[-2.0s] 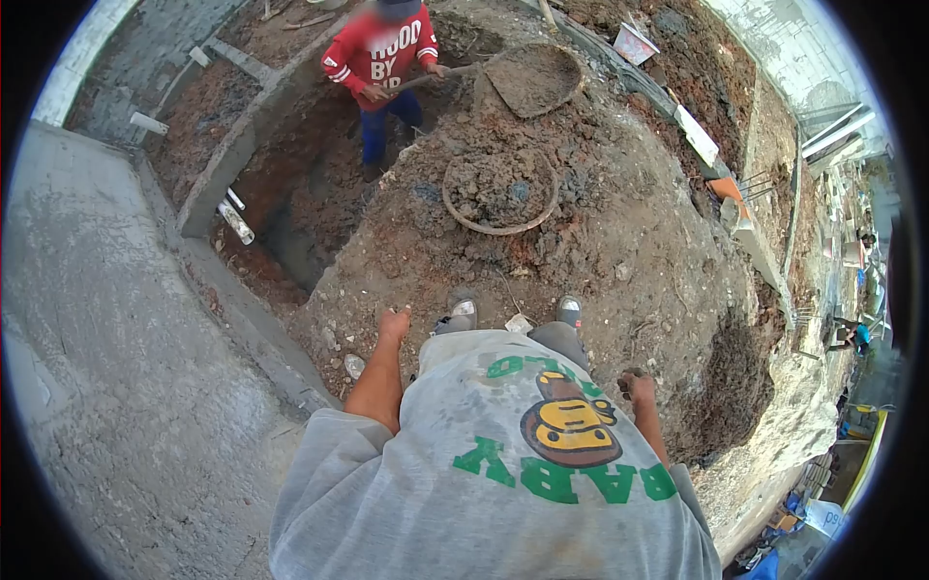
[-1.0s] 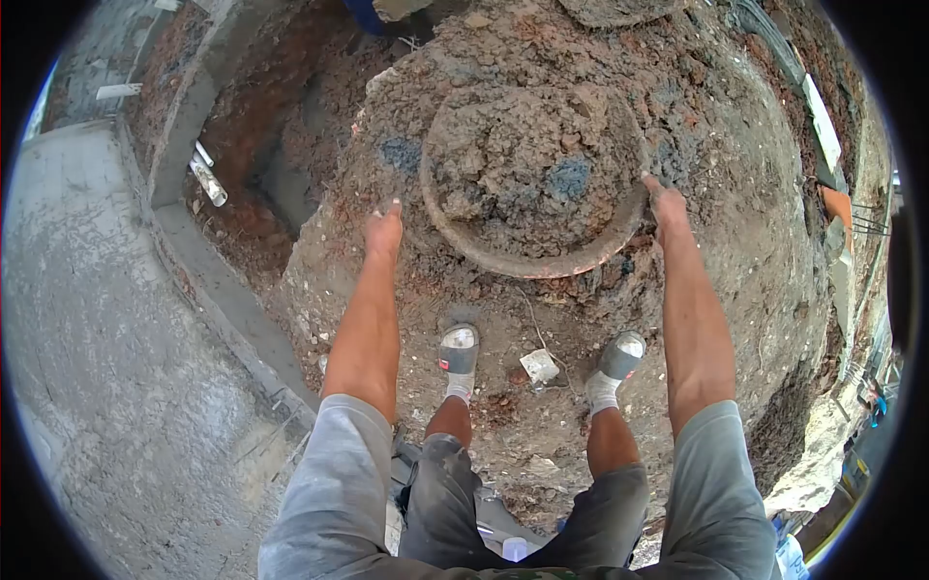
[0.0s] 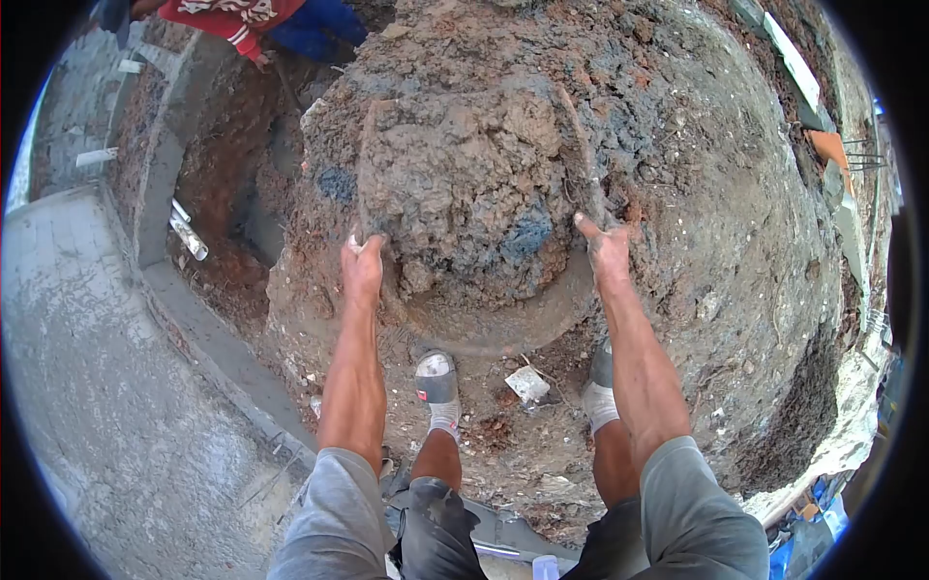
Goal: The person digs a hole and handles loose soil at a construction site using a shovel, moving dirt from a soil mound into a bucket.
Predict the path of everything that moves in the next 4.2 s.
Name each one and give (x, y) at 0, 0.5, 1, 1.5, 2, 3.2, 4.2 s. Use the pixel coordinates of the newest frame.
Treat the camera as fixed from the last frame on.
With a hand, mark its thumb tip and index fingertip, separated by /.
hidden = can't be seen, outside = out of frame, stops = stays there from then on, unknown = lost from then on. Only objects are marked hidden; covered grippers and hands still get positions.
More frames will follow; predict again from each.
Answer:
muddy orange scoop basket with a hole: (479, 220) (512, 336) (567, 553) (754, 527) (818, 502) (819, 474) (748, 541)
left hand: (378, 234)/(377, 226) (417, 334)/(418, 319) outside/(490, 559) (805, 499)/(809, 483) unknown
right hand: (579, 213)/(589, 216) (597, 343)/(602, 348) (618, 536)/(600, 536) (750, 540)/(737, 533) (772, 552)/(764, 549) (824, 470)/(823, 466) (749, 562)/(748, 559)

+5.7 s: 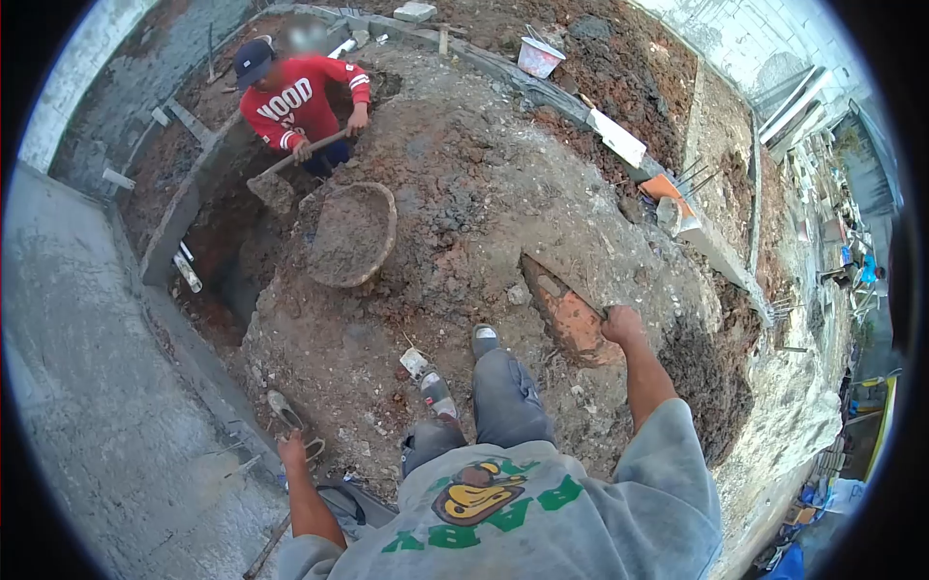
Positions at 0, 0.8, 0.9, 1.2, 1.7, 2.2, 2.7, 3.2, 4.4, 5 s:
muddy orange scoop basket with a hole: (570, 312) (468, 170) (448, 160) (432, 166) stops
left hand: (296, 429)/(295, 427) (377, 450)/(378, 451) (375, 447)/(374, 448) (348, 391)/(349, 391) (305, 296)/(302, 301) (246, 343)/(254, 349) (264, 268)/(268, 269) (267, 329)/(269, 334) (256, 303)/(259, 305) (254, 316)/(255, 316)
right hand: (610, 320)/(616, 318) (479, 138)/(479, 138) (462, 144)/(462, 144) (491, 231)/(492, 230) (606, 270)/(615, 261) (480, 433)/(480, 431) (464, 452)/(472, 458) (452, 459)/(457, 464) (456, 445)/(464, 452) (446, 282)/(463, 262)

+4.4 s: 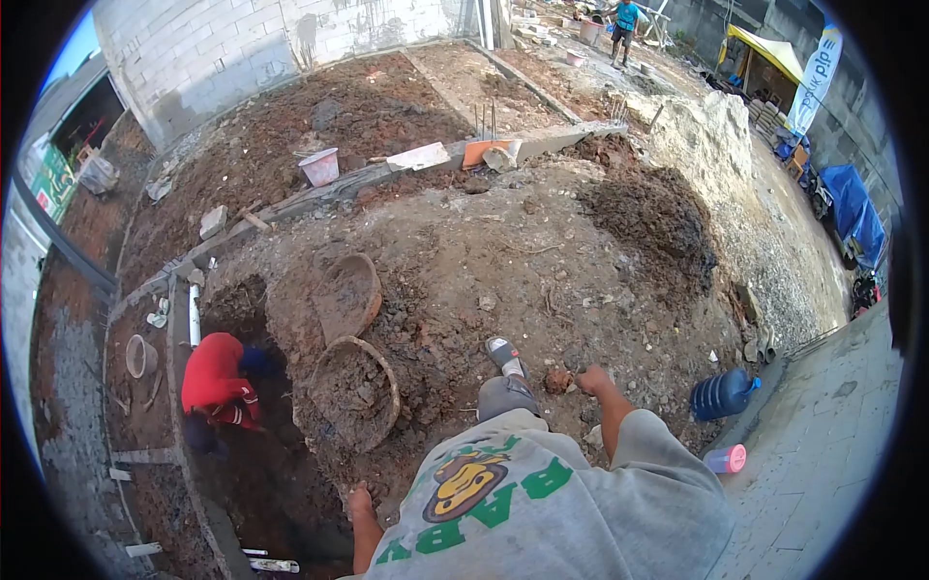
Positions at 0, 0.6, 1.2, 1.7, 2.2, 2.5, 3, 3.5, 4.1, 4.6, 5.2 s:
left hand: (364, 482)/(367, 483) (373, 495)/(372, 497) (394, 531)/(400, 530) (359, 479)/(360, 478) (366, 468)/(369, 470) (360, 483)/(365, 484) (367, 492)/(371, 495) (374, 498)/(381, 503) (364, 490)/(367, 493) (390, 502)/(391, 506) (384, 508)/(386, 511)
right hand: (579, 379)/(587, 379) (461, 296)/(454, 279) (410, 217)/(414, 221) (550, 351)/(555, 350) (609, 277)/(610, 264) (614, 127)/(616, 120) (620, 122)/(623, 126) (616, 127)/(620, 129) (576, 433)/(579, 437) (561, 361)/(559, 356) (554, 369)/(551, 367)

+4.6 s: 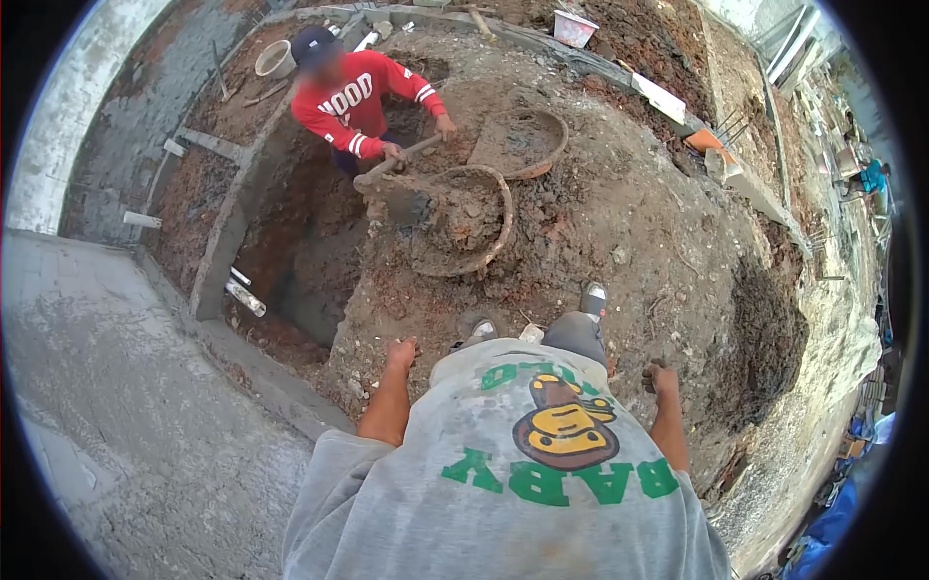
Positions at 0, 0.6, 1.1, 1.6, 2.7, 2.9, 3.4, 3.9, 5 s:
left hand: (413, 338)/(407, 341) (399, 336)/(397, 340) (414, 349)/(411, 353) (407, 345)/(402, 349) (462, 269)/(469, 279) (460, 266)/(463, 284) (455, 265)/(457, 266) (447, 268)/(454, 266) (451, 265)/(460, 279)
right hand: (651, 367)/(651, 361) (639, 366)/(637, 362) (642, 371)/(642, 366) (661, 357)/(659, 353) (481, 180)/(480, 171) (469, 173)/(476, 165) (460, 171)/(461, 171) (460, 176)/(463, 171) (458, 191)/(462, 182)

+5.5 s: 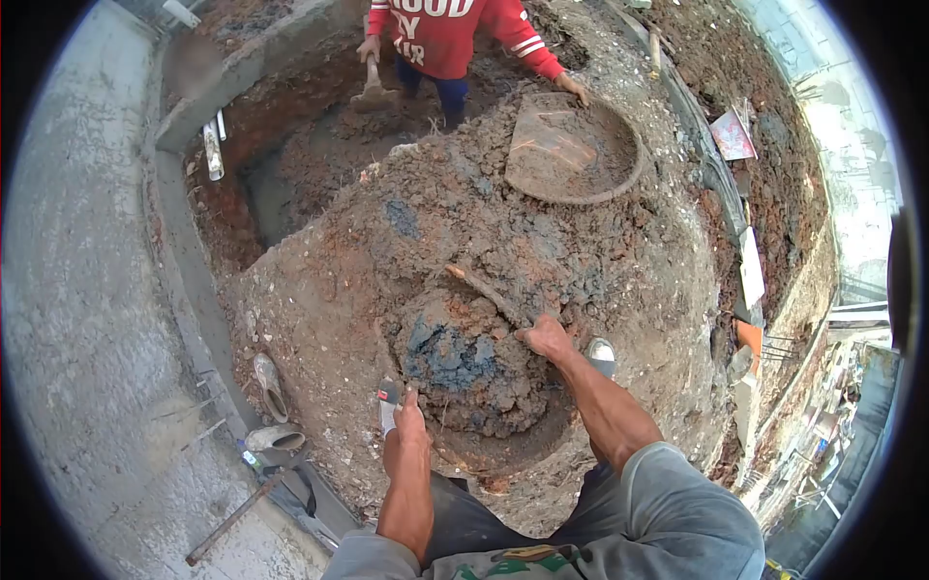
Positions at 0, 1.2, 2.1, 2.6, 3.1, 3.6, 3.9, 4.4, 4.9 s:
muddy orange scoop basket: (476, 370) outside (687, 568) (685, 568) (682, 565) outside outside (723, 566) (797, 537)
left hand: (414, 390)/(412, 396) (647, 566)/(638, 559) (694, 559)/(689, 554) (707, 513)/(704, 507) (714, 526)/(713, 517) (705, 541)/(705, 534) (688, 540)/(693, 529) (739, 482)/(739, 474) (760, 480)/(759, 472)
right hand: (521, 334)/(538, 335) outside outside (694, 572)/(692, 573) outside outside outside (737, 573)/(733, 573) (793, 563)/(792, 561)

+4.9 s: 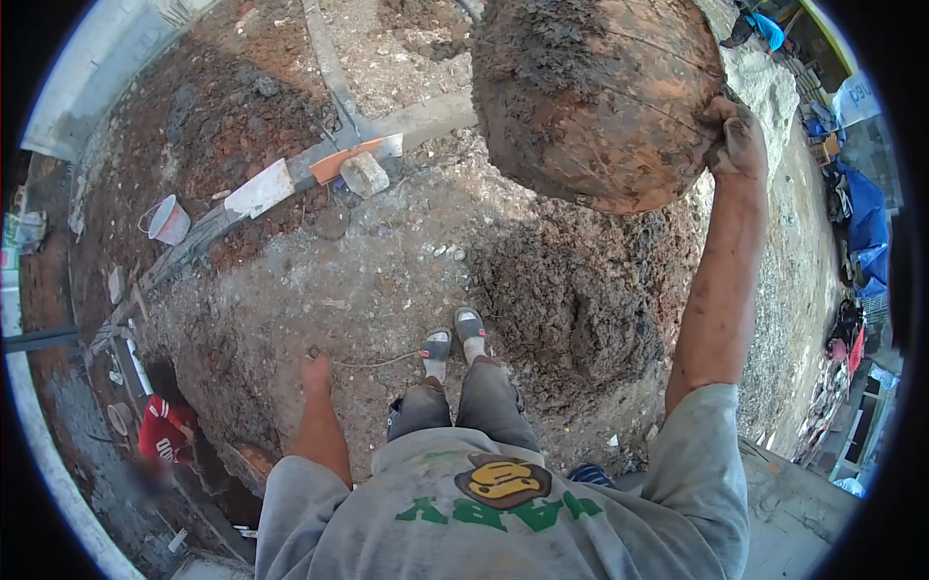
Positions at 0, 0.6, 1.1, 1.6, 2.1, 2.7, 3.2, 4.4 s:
muddy orange scoop basket: (598, 94) (534, 214) (527, 172) (557, 97) (616, 92) (496, 195) (475, 195) (470, 288)
left hand: (324, 353)/(314, 356) (364, 353)/(354, 348) (398, 322)/(390, 316) (379, 330)/(374, 330) (409, 282)/(402, 279) (382, 359)/(375, 359) (386, 352)/(378, 350) (363, 528)/(367, 528)
right hand: (718, 102)/(708, 103) (556, 221)/(553, 222) (543, 165)/(542, 167) (599, 58)/(594, 56) (666, 110)/(650, 99) (494, 201)/(499, 208) (481, 191)/(487, 197) (512, 277)/(516, 258)

